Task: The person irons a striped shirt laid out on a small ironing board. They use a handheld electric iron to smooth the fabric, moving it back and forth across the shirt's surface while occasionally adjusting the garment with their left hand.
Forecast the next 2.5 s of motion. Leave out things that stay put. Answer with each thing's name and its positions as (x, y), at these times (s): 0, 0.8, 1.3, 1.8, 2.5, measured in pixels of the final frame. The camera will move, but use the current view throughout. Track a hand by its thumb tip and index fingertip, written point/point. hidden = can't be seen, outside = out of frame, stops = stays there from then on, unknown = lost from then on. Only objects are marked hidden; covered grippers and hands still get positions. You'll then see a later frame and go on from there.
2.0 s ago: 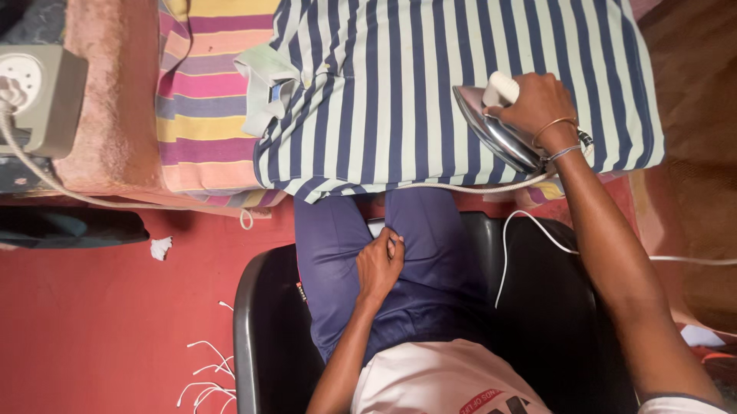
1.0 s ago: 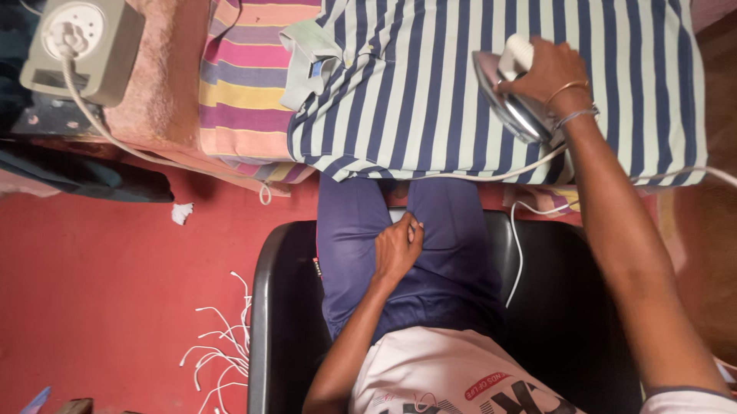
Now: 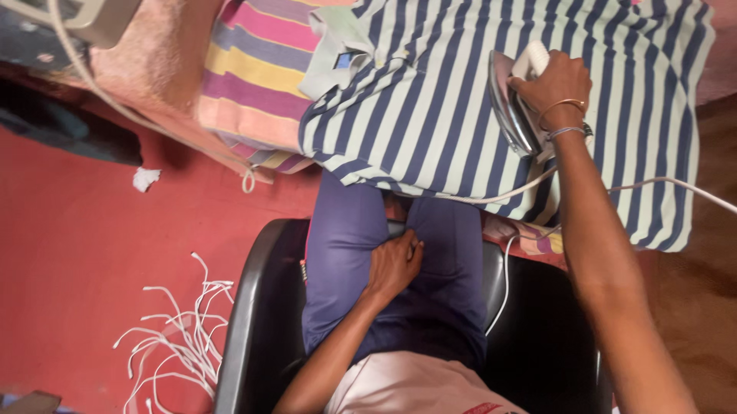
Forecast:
chrome electric iron with white handle: (519, 99) (499, 148) (487, 115) (457, 152) (383, 149)
right hand: (510, 82)/(542, 70) (492, 131)/(523, 119) (474, 99)/(500, 89) (448, 145)/(465, 112) (374, 138)/(389, 106)

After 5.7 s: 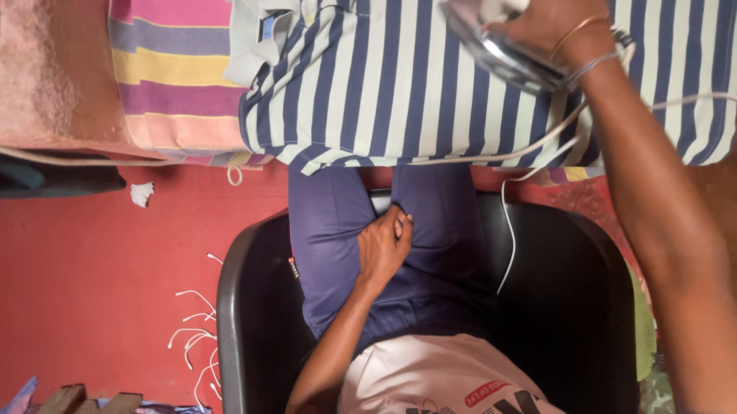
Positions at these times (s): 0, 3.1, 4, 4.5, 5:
chrome electric iron with white handle: (502, 41) (644, 48) (617, 49) hidden hidden
right hand: (486, 32)/(518, 10) (645, 11)/(676, 20) (617, 23)/(669, 14) unknown

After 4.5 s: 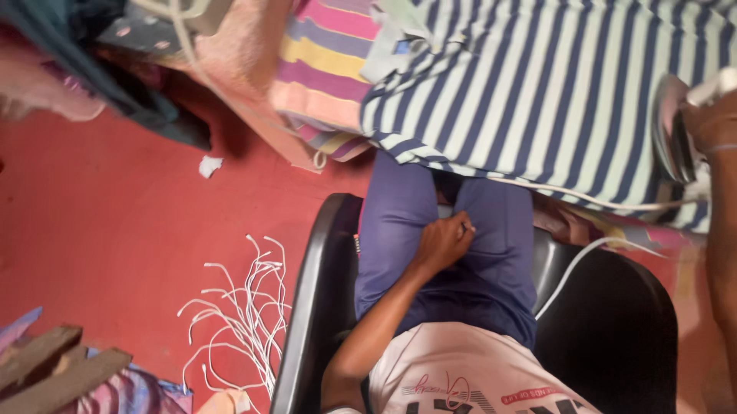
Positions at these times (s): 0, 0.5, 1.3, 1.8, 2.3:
left hand: (474, 228)/(467, 229) (479, 231)/(475, 228) (485, 228)/(477, 212) (485, 220)/(480, 209) (480, 224)/(475, 212)

